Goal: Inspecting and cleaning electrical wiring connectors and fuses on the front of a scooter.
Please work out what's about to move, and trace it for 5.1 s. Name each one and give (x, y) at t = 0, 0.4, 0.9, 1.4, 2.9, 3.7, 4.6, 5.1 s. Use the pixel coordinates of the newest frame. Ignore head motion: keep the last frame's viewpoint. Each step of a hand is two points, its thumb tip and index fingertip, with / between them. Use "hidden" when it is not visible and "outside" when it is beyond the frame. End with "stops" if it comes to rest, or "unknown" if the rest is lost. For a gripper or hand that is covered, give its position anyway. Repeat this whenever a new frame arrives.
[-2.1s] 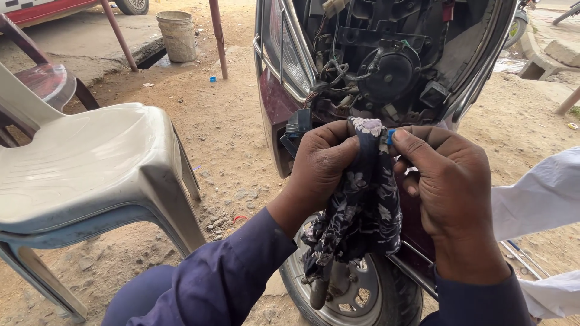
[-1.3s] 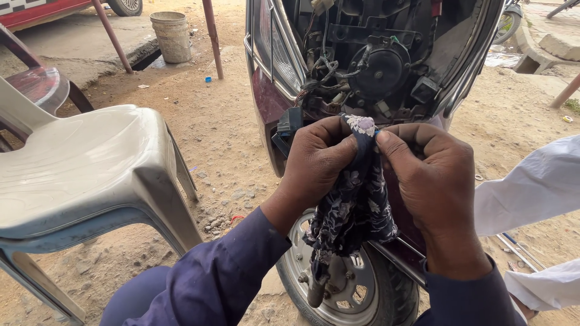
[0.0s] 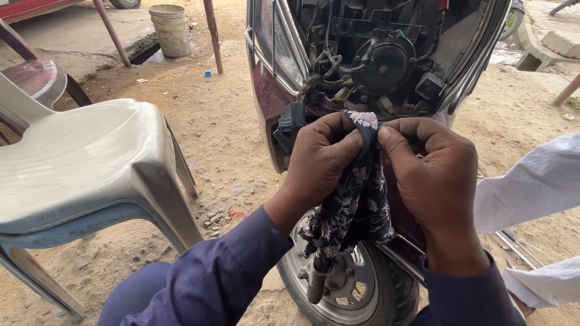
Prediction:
blue blade fuse: (379, 129) (370, 124) (388, 122) (386, 125) (384, 126) hidden (394, 121) (380, 125)
left hand: (366, 133)/(371, 130) (356, 126)/(364, 124) (362, 125)/(373, 124) (345, 116)/(357, 121) (364, 130)/(372, 132) (365, 128)/(372, 133) (356, 124)/(373, 119) (365, 133)/(372, 131)
right hand: (385, 131)/(386, 129) (378, 126)/(377, 125) (398, 120)/(400, 113) (395, 125)/(398, 117) (390, 129)/(390, 117) (383, 135)/(383, 120) (404, 122)/(405, 108) (386, 127)/(383, 117)

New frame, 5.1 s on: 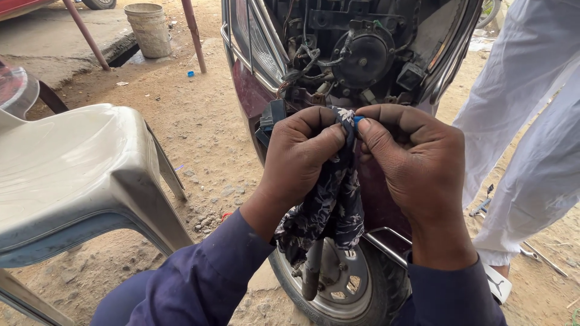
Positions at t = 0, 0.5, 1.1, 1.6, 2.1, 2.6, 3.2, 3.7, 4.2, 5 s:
blue blade fuse: (358, 120) (358, 122) (354, 120) (353, 115) (371, 109) (370, 117) (369, 117) (361, 125) hidden hidden
left hand: (344, 130)/(351, 127) (348, 130)/(356, 122) (339, 126)/(347, 125) (346, 126)/(344, 123) (323, 118)/(336, 114) (321, 120)/(339, 105) (330, 119)/(341, 111) (342, 123)/(349, 119) (346, 128)/(349, 124) (338, 117)/(347, 117)
right hand: (364, 123)/(360, 113) (366, 124)/(363, 117) (361, 120)/(358, 114) (362, 118)/(360, 107) (386, 111)/(383, 100) (380, 120)/(384, 98) (381, 120)/(383, 103) (366, 133)/(365, 115) (365, 128)/(364, 113) (361, 126)/(360, 115)

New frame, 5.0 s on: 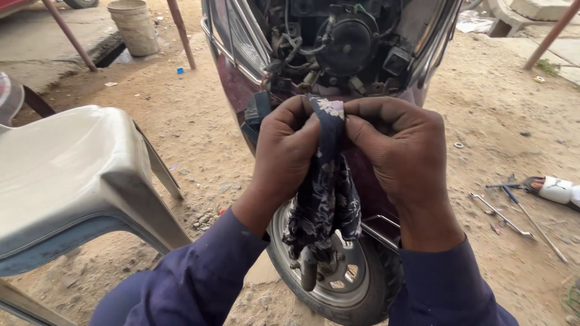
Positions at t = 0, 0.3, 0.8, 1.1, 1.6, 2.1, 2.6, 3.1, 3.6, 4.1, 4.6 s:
dark floral cloth: (324, 181) (321, 182) (323, 180) (316, 184) (306, 177) (313, 177) (315, 168) (316, 181) (314, 176) (315, 184) (328, 189)
blue blade fuse: hidden hidden (354, 100) (340, 107) (365, 98) (347, 106) (344, 104) (342, 109) (361, 113) (358, 100) (377, 94)
left hand: (321, 110)/(331, 110) (328, 118)/(331, 114) (319, 110)/(330, 105) (328, 114)/(333, 110) (302, 102)/(313, 99) (312, 105)/(323, 91) (303, 103)/(311, 83) (324, 113)/(331, 101) (307, 102)/(318, 90) (322, 114)/(333, 97) (346, 128)/(353, 105)
right hand: (345, 118)/(343, 107) (353, 111)/(348, 104) (368, 100)/(368, 90) (348, 111)/(348, 102) (376, 96)/(375, 87) (357, 108)/(357, 91) (349, 120)/(354, 90) (345, 121)/(355, 81) (374, 108)/(356, 99) (355, 111)/(364, 76) (368, 104)/(370, 92)

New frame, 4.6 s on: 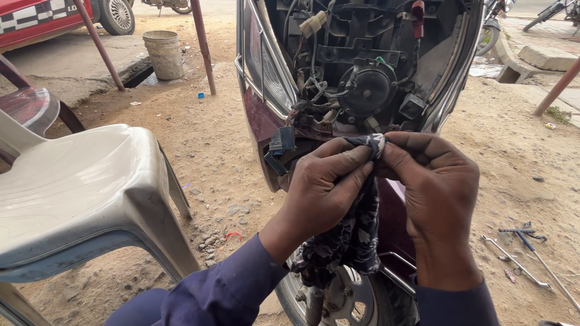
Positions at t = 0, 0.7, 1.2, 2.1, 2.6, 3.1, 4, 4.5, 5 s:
dark floral cloth: (349, 222) (294, 215) (266, 237) (293, 208) (285, 197) (278, 188) (276, 223) (277, 224) (275, 229)
blue blade fuse: (399, 139) (425, 133) (409, 133) (400, 136) hidden hidden (359, 149) (341, 158) (337, 158)
blue blade fuse: hidden hidden hidden (328, 153) (322, 152) (316, 152) (317, 157) stops
black fuse holder: (282, 142) (297, 146) (305, 148) (332, 133) (321, 133) (312, 133) (319, 148) stops
left hand: (369, 167)/(377, 147) (299, 121)/(275, 147) (309, 169)/(295, 128) (327, 167)/(349, 124) (306, 145)/(333, 139) (304, 162)/(338, 139) (306, 172)/(339, 146) stops
right hand: (390, 147)/(392, 136) (432, 137)/(435, 124) (417, 137)/(420, 123) (404, 142)/(405, 129) unknown

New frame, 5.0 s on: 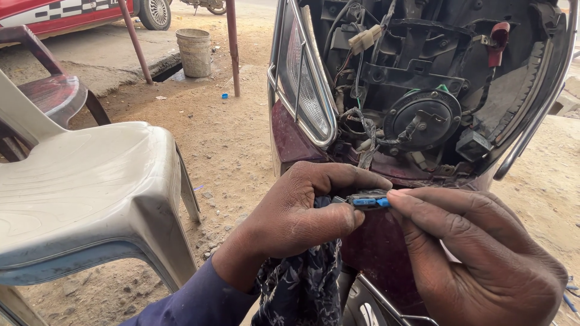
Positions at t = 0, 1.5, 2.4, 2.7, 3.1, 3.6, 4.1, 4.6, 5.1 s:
dark floral cloth: (299, 283) (311, 288) (308, 295) (306, 295) (302, 290) (310, 294) (318, 286) (328, 288) (324, 292)
blue blade fuse: (383, 202) (383, 210) (376, 219) (377, 219) (380, 201) (407, 195) (398, 189) (401, 184) (404, 187)
blue blade fuse: (364, 202) (367, 209) (360, 218) (362, 219) (366, 204) (373, 201) (380, 199) (386, 197) (404, 194)
black fuse holder: (368, 197) (371, 196) (363, 204) (363, 205) (369, 188) (391, 184) (382, 183) (384, 180) (388, 179)
left hand: (351, 222)/(387, 190) (376, 226)/(387, 167) (368, 234)/(384, 180) (367, 233)/(384, 178) (367, 221)/(384, 151) (380, 230)/(390, 145) (369, 175)/(366, 169) (369, 173)/(372, 180) (374, 173)/(372, 191)
right hand: (405, 219)/(400, 207) (398, 220)/(399, 185) (388, 227)/(385, 198) (388, 226)/(383, 202) (395, 210)/(401, 184) (383, 208)/(382, 216) (380, 210)/(376, 222) (362, 230)/(370, 233) (393, 201)/(391, 210)

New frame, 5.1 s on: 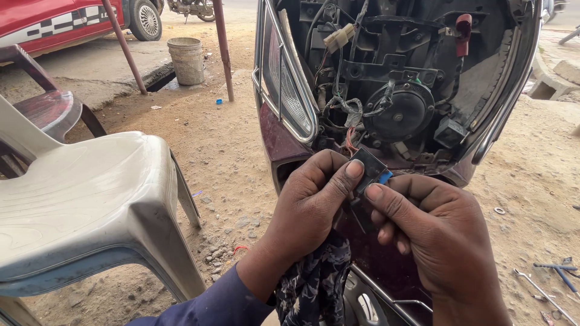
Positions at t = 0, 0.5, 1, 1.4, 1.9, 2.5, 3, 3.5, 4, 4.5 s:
dark floral cloth: (314, 283) (330, 282) (292, 261) (300, 268) (286, 264) (281, 293) (366, 273) (323, 269) (322, 294) (313, 286)
blue blade fuse: (385, 177) (375, 175) (357, 166) (354, 175) (318, 178) stops
blue blade fuse: (385, 185) (402, 181) (420, 177) (412, 181) (399, 182) (409, 185) (416, 187) (385, 211) (364, 210) (371, 194)
black fuse holder: (370, 171) (359, 172) (343, 165) (342, 175) (310, 168) stops
left hand: (355, 166)/(356, 183) (340, 155)/(351, 171) (329, 143)/(337, 161) (336, 152)/(334, 175) (314, 133)/(292, 146) (266, 132)/(273, 155) (353, 216)/(366, 223) (320, 196)/(338, 189) (340, 220)/(348, 203) (307, 190)/(339, 206)
right hand: (377, 192)/(376, 201) (369, 191)/(382, 209) (443, 181)/(434, 182) (429, 185)/(427, 168) (407, 200)/(407, 169) (336, 270)/(328, 262) (419, 203)/(415, 191) (394, 221)/(385, 213) (376, 221)/(375, 199) (377, 202)/(384, 189)

